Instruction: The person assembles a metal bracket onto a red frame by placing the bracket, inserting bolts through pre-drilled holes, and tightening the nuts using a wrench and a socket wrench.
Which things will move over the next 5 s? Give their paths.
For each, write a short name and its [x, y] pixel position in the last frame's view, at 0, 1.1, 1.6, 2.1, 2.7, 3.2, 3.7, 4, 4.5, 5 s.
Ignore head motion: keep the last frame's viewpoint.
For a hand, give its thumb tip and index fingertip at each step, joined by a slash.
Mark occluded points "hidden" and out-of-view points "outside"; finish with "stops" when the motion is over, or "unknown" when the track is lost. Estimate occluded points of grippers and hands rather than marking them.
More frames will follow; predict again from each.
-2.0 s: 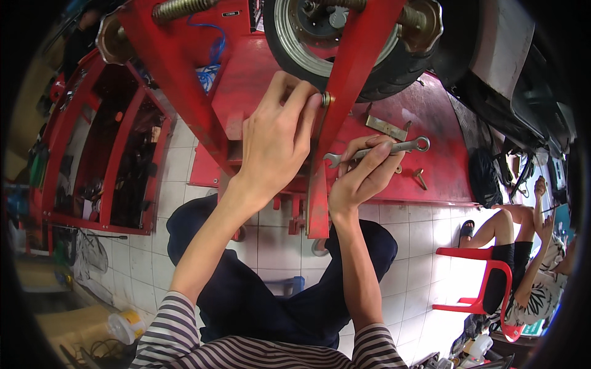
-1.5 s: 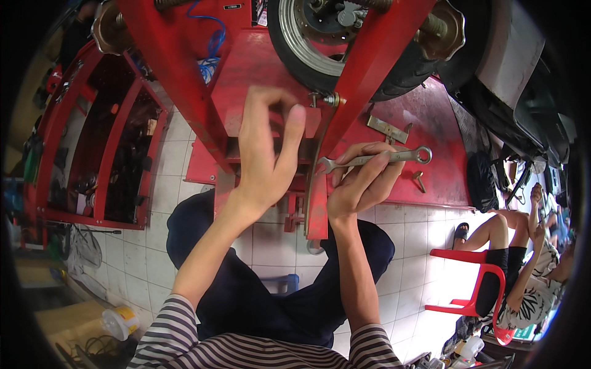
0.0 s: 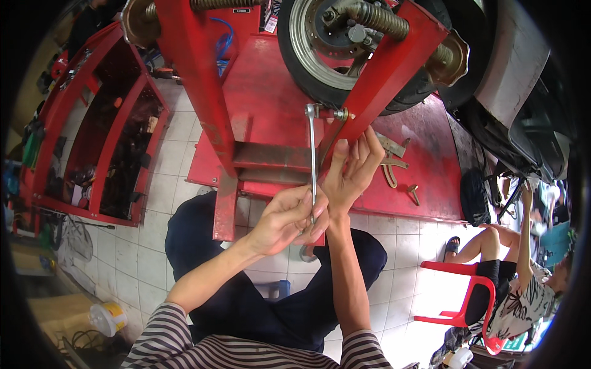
silver combination wrench: [313, 166] [322, 168] [320, 160] [333, 169] [314, 147] [313, 151] [273, 147] [302, 131] [311, 153] [324, 165]
silver hex nut: [340, 114] [340, 114] [340, 114] [342, 113] [331, 107] [336, 110] stops
left hand: [308, 191]/[310, 215] [301, 216]/[301, 208] [282, 211]/[289, 184] [316, 206]/[310, 207] [299, 160]/[307, 182] [291, 169]/[303, 182] [275, 174]/[282, 197] [284, 142]/[303, 177] [297, 167]/[314, 199] [301, 171]/[311, 207]
right hand: [339, 139]/[362, 124] [336, 137]/[355, 121] [335, 136]/[359, 116] [339, 135]/[363, 116] [338, 137]/[362, 116] [340, 138]/[364, 119] [339, 139]/[363, 121] [339, 137]/[362, 117] [340, 139]/[353, 125] [337, 139]/[348, 129]

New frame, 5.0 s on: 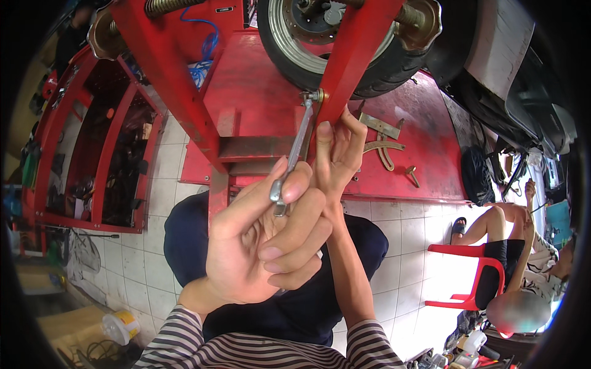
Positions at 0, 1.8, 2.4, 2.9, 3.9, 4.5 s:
silver combination wrench: [295, 149] [318, 135] [325, 144] [310, 153] [308, 153] [307, 135]
left hand: [274, 159]/[282, 194] [311, 136]/[338, 182] [321, 161]/[337, 203] [309, 179]/[312, 216] [299, 179]/[299, 214] [286, 155]/[295, 177]
right hand: [321, 124]/[331, 113] [366, 77]/[313, 77] [319, 106]/[325, 75] [309, 114]/[326, 74] [302, 124]/[323, 76] [295, 120]/[324, 76]

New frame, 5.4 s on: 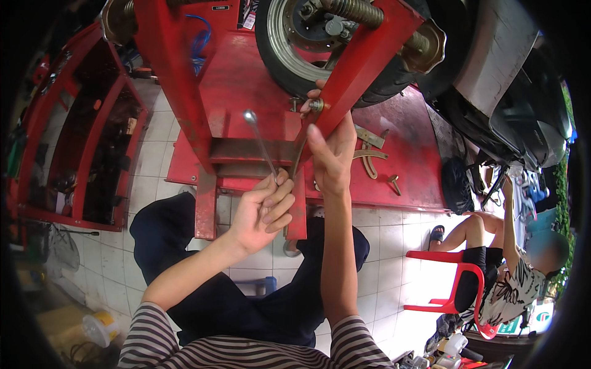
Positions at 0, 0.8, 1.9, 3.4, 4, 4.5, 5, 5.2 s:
silver combination wrench: [264, 149] [245, 134] [365, 170] hidden [381, 176] stops
curved brass-coloured bracket: [363, 152] [363, 152] [363, 152] [366, 142] [425, 215] [213, 163] [239, 154] [252, 154]
left hand: [276, 175]/[278, 185] [262, 151]/[267, 161] [294, 159]/[291, 157] [291, 156]/[286, 154] [297, 173]/[287, 159] [179, 110]/[166, 89] [256, 178]/[236, 166] [249, 166]/[263, 175]
right hand: [313, 125]/[324, 84] [364, 131]/[343, 107] [362, 174]/[367, 173] [357, 146]/[354, 137] [443, 216]/[445, 200] [226, 137]/[235, 129] [236, 149]/[243, 149] [239, 155]/[244, 150]

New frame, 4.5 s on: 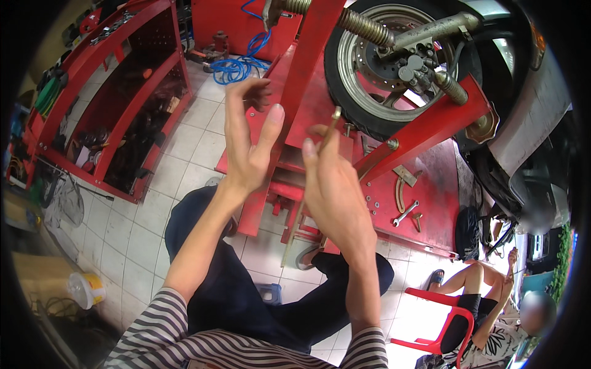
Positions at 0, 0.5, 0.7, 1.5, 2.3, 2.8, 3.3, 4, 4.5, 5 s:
curved brass-coloured bracket: [312, 171] [357, 166] [373, 175] [380, 191] [384, 192] [386, 192] [259, 187] [206, 132] [187, 102] [261, 92]
silver bolt: [368, 215] [368, 215] [368, 215] [368, 215] [365, 215] [394, 210] [311, 180] [246, 116] [221, 93] [276, 88]
left hand: [276, 110]/[263, 85] [327, 191]/[308, 175] [322, 179]/[325, 189] [326, 162]/[322, 193] unknown
right hand: [310, 148]/[315, 143] [325, 163]/[323, 163] [329, 169]/[325, 165] [364, 214]/[368, 205] [360, 212]/[367, 203] [383, 211]/[393, 193] [339, 191]/[356, 162] [274, 151]/[283, 72] [290, 131]/[321, 92] [273, 134]/[298, 99]

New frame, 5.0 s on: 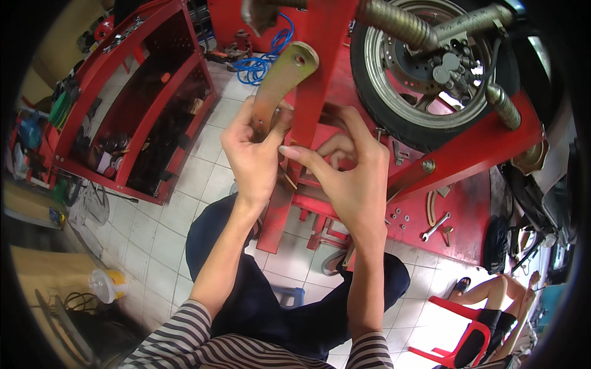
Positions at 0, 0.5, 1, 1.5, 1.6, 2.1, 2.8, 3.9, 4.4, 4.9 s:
curved brass-coloured bracket: [263, 120] [252, 131] [252, 135] [249, 140] [249, 135] [250, 132] [275, 164] [330, 211] [302, 197] [300, 199]
silver bolt: [287, 107] hidden hidden hidden hidden hidden hidden [309, 123] [314, 120] [318, 120]
left hand: [287, 105]/[282, 104] [268, 115]/[272, 108] [266, 117]/[267, 112] [263, 116]/[263, 111] [264, 126]/[267, 115] [266, 116]/[268, 113] [289, 129]/[291, 104] [310, 150]/[281, 112] [306, 140]/[289, 121] [317, 141]/[293, 123]
right hand: [293, 153]/[320, 110] [296, 153]/[320, 116] [294, 153]/[318, 114] [292, 152]/[316, 113] [291, 149]/[317, 111] [288, 147]/[319, 111] [303, 152]/[322, 113] [288, 241]/[292, 238] [282, 236]/[289, 235] [286, 232]/[292, 213]

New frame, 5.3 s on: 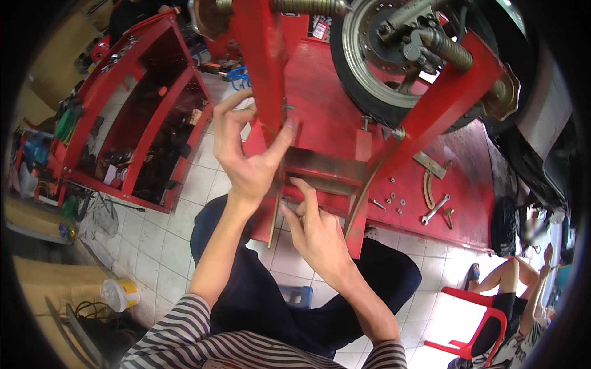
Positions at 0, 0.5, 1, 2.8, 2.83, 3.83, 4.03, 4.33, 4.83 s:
small metal washer: [403, 202] [403, 202] [403, 201] [295, 108] [296, 108] [301, 109] [297, 110] hidden hidden
left hand: [288, 122]/[265, 111] [288, 121]/[265, 105] [287, 124]/[265, 106] [296, 134]/[270, 106] [296, 133]/[270, 105] [294, 135]/[270, 104] [293, 135]/[268, 104] [286, 129]/[255, 111] [286, 123]/[259, 104]
right hand: [286, 214]/[297, 184] [430, 178]/[440, 171] [407, 204]/[412, 198] [304, 124]/[327, 95] [304, 124]/[324, 96] [300, 114]/[324, 85] [300, 117]/[329, 83] [306, 227]/[300, 204] [403, 209]/[408, 197]

